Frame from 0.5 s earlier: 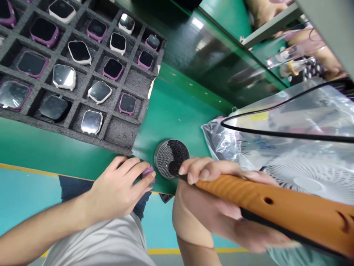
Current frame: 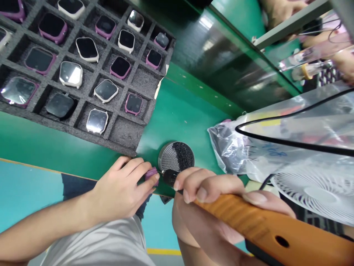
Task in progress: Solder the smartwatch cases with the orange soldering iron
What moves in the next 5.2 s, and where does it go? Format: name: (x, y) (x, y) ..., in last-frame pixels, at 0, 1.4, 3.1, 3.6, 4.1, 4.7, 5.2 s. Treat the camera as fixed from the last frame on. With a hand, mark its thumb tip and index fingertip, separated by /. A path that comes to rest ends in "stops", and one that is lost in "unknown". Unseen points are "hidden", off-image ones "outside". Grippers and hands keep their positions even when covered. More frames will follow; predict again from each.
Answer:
orange soldering iron: (279, 238) (304, 255) outside (327, 227) (319, 224) (293, 241) (273, 230)
purple smartwatch case: (150, 174) (153, 189) hidden hidden hidden hidden hidden
white smartwatch case: hidden hidden outside (165, 183) (158, 178) (155, 176) (153, 174)
left hand: (152, 187)/(157, 177) (145, 185)/(163, 174) outside (146, 182)/(156, 177) (152, 180)/(157, 176) (149, 182)/(156, 178) (150, 182)/(157, 178)

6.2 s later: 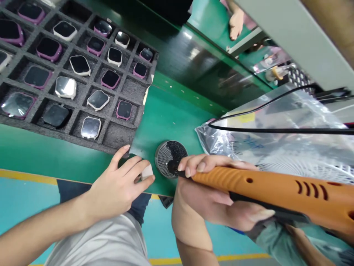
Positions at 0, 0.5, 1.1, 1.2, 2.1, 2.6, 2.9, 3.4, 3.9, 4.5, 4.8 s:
orange soldering iron: (265, 191) (259, 189) (254, 206) (250, 204) (233, 202) (266, 189) (260, 183) (257, 205) (241, 201) (238, 210) (276, 199)
left hand: (136, 183)/(153, 175) (143, 181)/(151, 173) (148, 185)/(152, 175) (149, 184)/(152, 175) (146, 183)/(152, 175) (135, 183)/(152, 173) (148, 182)/(151, 170) (140, 184)/(152, 175) (144, 182)/(152, 175) (142, 178)/(151, 174) (133, 182)/(152, 171)
right hand: (277, 213)/(244, 166) (262, 204)/(231, 163) (271, 242)/(230, 181) (272, 237)/(225, 179) (263, 227)/(205, 172) (276, 209)/(242, 165) (266, 202)/(234, 162) (285, 231)/(234, 178) (257, 227)/(218, 179) (258, 246)/(207, 178) (288, 226)/(245, 173)

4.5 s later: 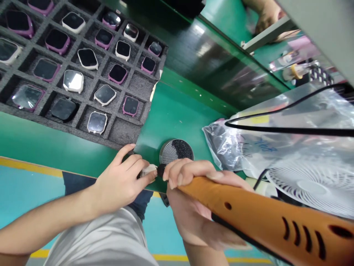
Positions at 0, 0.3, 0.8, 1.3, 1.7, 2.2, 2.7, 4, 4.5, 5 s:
orange soldering iron: (252, 214) (295, 205) (276, 189) (290, 208) (262, 206) (250, 207) (277, 213) (277, 207) (297, 219) outside
left hand: (146, 176)/(155, 172) (137, 179)/(156, 169) (141, 179)/(156, 171) (148, 181)/(156, 173) (147, 182)/(156, 173) (151, 180)/(155, 173) (151, 178)/(156, 174) (93, 1)/outside outside outside
right hand: (274, 254)/(218, 179) (307, 235)/(260, 176) (277, 212)/(239, 163) (311, 231)/(253, 175) (305, 253)/(229, 177) (277, 229)/(222, 174) (278, 251)/(226, 177) (282, 255)/(238, 178) (279, 254)/(251, 182) (338, 239)/(291, 181)

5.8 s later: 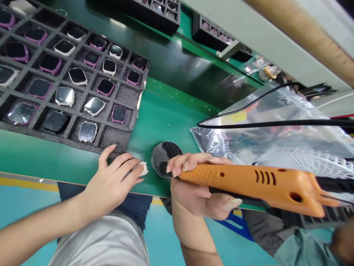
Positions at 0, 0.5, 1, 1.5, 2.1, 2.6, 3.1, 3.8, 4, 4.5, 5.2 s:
orange soldering iron: (243, 183) (244, 201) (212, 189) (199, 186) (219, 192) (234, 179) (236, 198) (205, 187) (203, 190) (240, 180) (229, 175)
white smartwatch case: (142, 168) (136, 169) (126, 160) (121, 158) (124, 166) (134, 164) (132, 165) (126, 161) (124, 160) (130, 165) (131, 163)
left hand: (140, 176)/(144, 168) (142, 181)/(147, 175) (144, 181)/(145, 176) (144, 179)/(145, 176) (141, 180)/(146, 173) (138, 182)/(146, 172) (142, 187)/(147, 178) (142, 186)/(147, 177) (143, 186)/(147, 177) (135, 188)/(147, 172) (138, 184)/(148, 172)
right hand: (242, 203)/(212, 161) (299, 238)/(222, 175) (253, 227)/(199, 171) (226, 219)/(186, 170) (257, 218)/(197, 170) (240, 198)/(208, 161) (269, 231)/(217, 175) (219, 211)/(189, 172) (240, 218)/(187, 168) (254, 200)/(217, 160) (236, 193)/(208, 156)

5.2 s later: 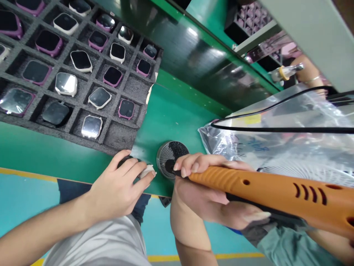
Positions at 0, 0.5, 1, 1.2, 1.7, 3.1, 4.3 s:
orange soldering iron: (263, 192) (262, 213) (251, 208) (248, 208) (234, 206) (297, 210) (247, 214)
left hand: (142, 183)/(154, 172) (140, 180)/(153, 175) (143, 180)/(153, 175) (142, 178)/(153, 175) (146, 179)/(152, 176) (134, 177)/(152, 178) (146, 182)/(153, 176)
right hand: (269, 214)/(235, 166) (258, 250)/(224, 171) (266, 233)/(224, 181) (272, 231)/(221, 181) (271, 244)/(215, 181) (291, 218)/(289, 176) (258, 255)/(252, 177)

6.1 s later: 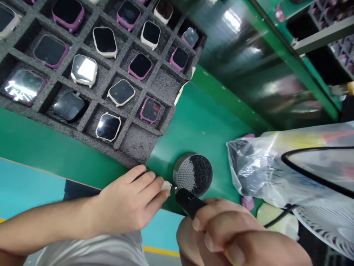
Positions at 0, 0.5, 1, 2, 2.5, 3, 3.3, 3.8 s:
orange soldering iron: (191, 204) (189, 202) outside outside hidden hidden hidden hidden
left hand: (160, 200)/(168, 190) (159, 201)/(169, 190) (153, 194)/(166, 192) (161, 201)/(167, 188) stops
right hand: outside/(238, 263) outside/(226, 259) unknown

